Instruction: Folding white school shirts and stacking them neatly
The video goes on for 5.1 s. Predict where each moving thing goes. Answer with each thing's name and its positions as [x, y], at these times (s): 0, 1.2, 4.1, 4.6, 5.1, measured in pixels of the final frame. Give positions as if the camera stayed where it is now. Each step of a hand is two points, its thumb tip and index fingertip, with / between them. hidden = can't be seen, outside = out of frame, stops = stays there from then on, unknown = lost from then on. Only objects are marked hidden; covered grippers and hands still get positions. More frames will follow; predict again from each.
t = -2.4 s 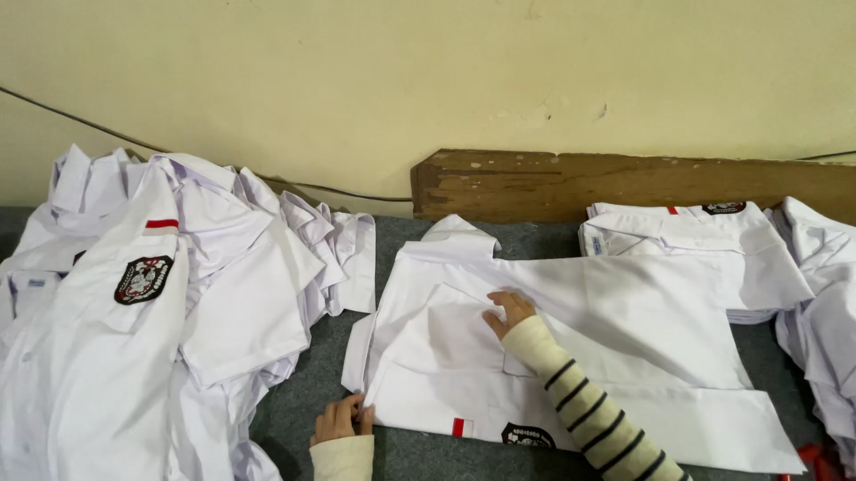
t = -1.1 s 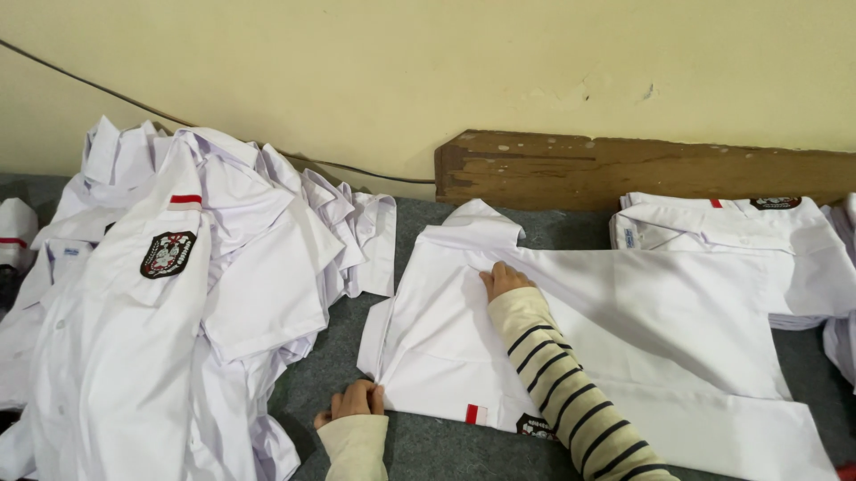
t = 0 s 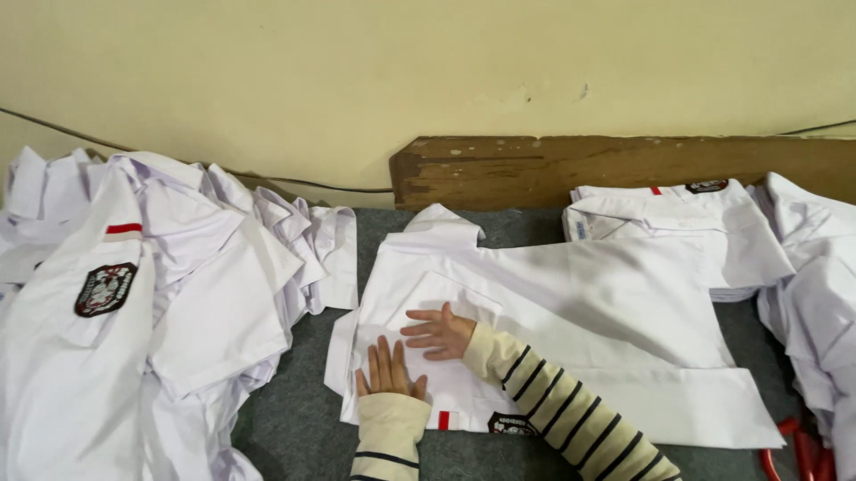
left hand: [423, 375]/[396, 343] [483, 403]/[461, 357] unknown
right hand: [446, 301]/[407, 316] [747, 367]/[699, 362] [757, 441]/[771, 447] [641, 420]/[620, 396] [747, 393]/[728, 380]

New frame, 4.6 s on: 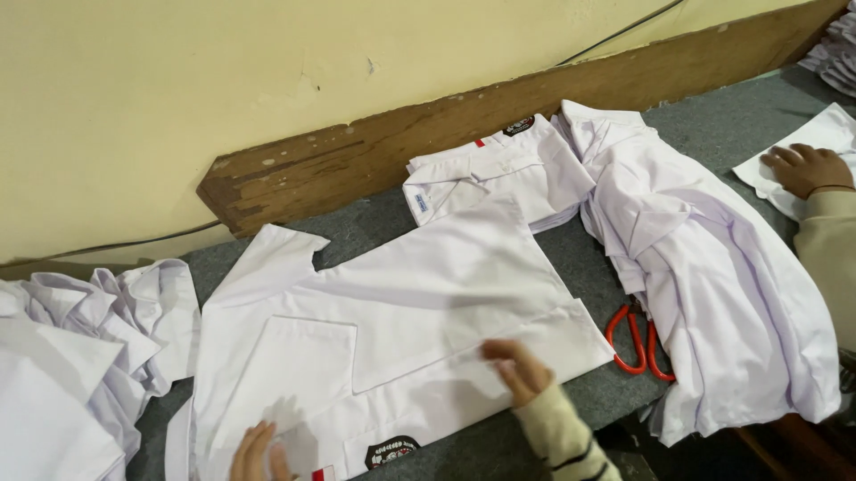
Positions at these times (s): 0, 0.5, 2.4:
left hand: [295, 439]/[278, 416] [310, 431]/[275, 406] [244, 452]/[246, 438]
right hand: [504, 368]/[487, 351] [586, 303]/[573, 296] [541, 314]/[555, 288]

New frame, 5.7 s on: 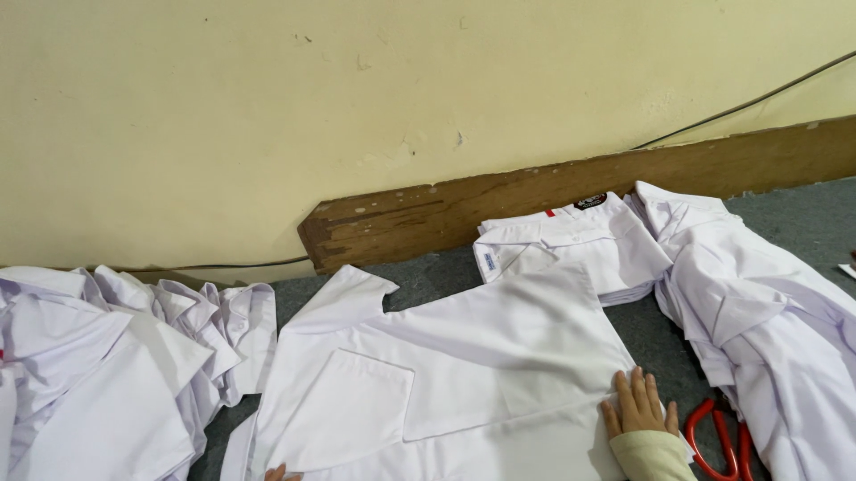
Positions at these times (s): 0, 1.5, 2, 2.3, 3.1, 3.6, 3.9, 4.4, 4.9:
white school shirt with badge: [441, 387] [441, 388] [445, 393] [448, 390] [459, 379] [448, 394] [453, 398] stops
right hand: [605, 402]/[621, 375] [604, 401]/[618, 373] [605, 389]/[619, 363] [610, 396]/[623, 368] [405, 374]/[403, 351] [359, 379]/[355, 368] [354, 461]/[340, 479] outside outside/[349, 443]

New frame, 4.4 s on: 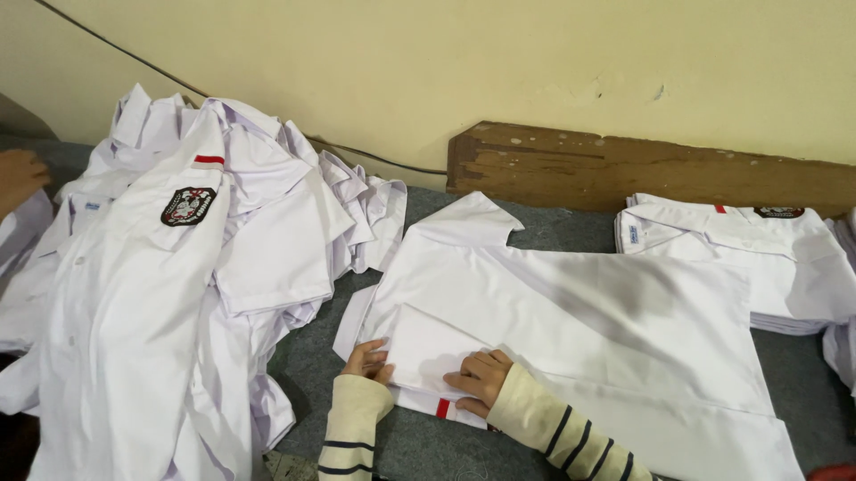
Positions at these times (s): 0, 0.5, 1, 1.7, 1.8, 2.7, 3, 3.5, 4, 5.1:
white school shirt with badge: [555, 354] [556, 349] [551, 340] [541, 339] [541, 339] [544, 322] [546, 319] [543, 311] [576, 311] [554, 327]
left hand: [390, 367]/[381, 343] [449, 347]/[451, 327] [453, 352]/[443, 317] [415, 315]/[409, 291] [394, 277]/[392, 261] [395, 258]/[388, 254] [411, 236]/[401, 240] [404, 237]/[396, 242] [472, 269]/[474, 271] [398, 253]/[391, 249]
right hand: [456, 400]/[449, 381] [444, 391]/[450, 348] [553, 400]/[561, 351] [748, 373]/[792, 344] [760, 333]/[790, 307] [747, 262]/[762, 264] [755, 265]/[752, 277] [762, 267]/[766, 277] [611, 278]/[591, 276] [737, 279]/[755, 276]

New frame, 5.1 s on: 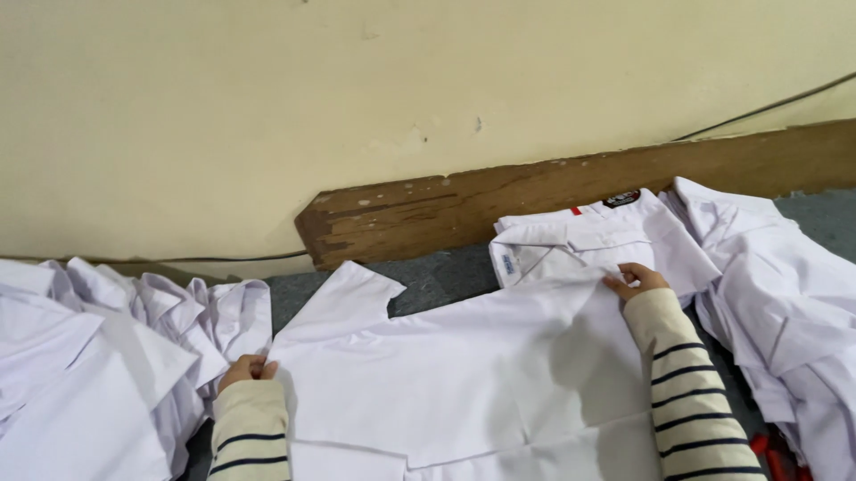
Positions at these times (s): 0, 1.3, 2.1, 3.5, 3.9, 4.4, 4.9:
white school shirt with badge: [457, 394] [461, 395] [461, 391] [471, 406] [472, 466] [467, 473] [471, 457]
left hand: [274, 365]/[265, 361] [293, 341]/[287, 348] [279, 350]/[273, 345] [260, 347]/[251, 357] [243, 438]/[235, 437] outside [252, 417]/[250, 393]
right hand: [605, 279]/[618, 269] [610, 276]/[619, 279] [610, 276]/[619, 282] [634, 287]/[645, 291] [683, 364]/[674, 358] [686, 396]/[670, 391] [624, 366]/[615, 352]

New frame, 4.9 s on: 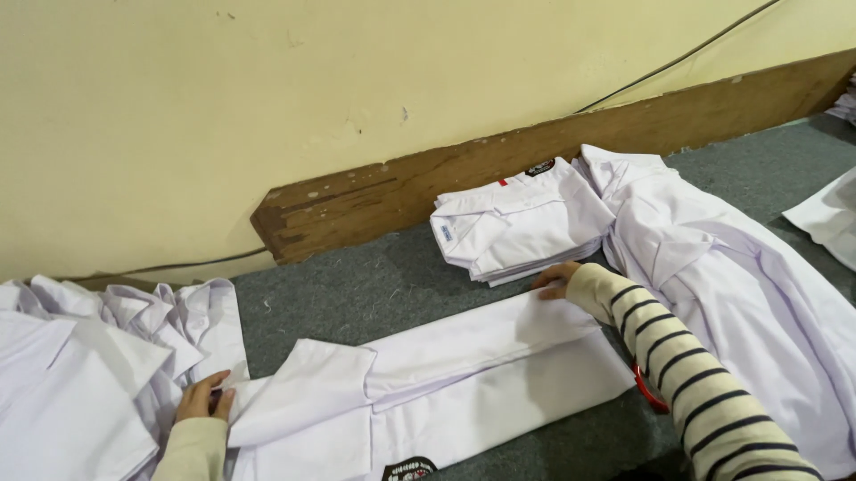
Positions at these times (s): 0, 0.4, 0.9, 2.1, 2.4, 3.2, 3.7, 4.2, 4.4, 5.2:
white school shirt with badge: [421, 385] [428, 382] [441, 375] stops
left hand: [229, 391]/[225, 372] [239, 404]/[232, 396] [247, 373]/[254, 380] [301, 391]/[288, 366] [300, 391]/[287, 364] [299, 393]/[287, 366] [300, 392]/[287, 366] [301, 394]/[290, 362] [293, 369]/[288, 347] [259, 419]/[262, 412]
right hand: [541, 298]/[536, 290] [537, 289]/[544, 281] [561, 276]/[562, 266] [488, 316]/[497, 287] [450, 349]/[441, 319] [541, 291]/[559, 266] stops

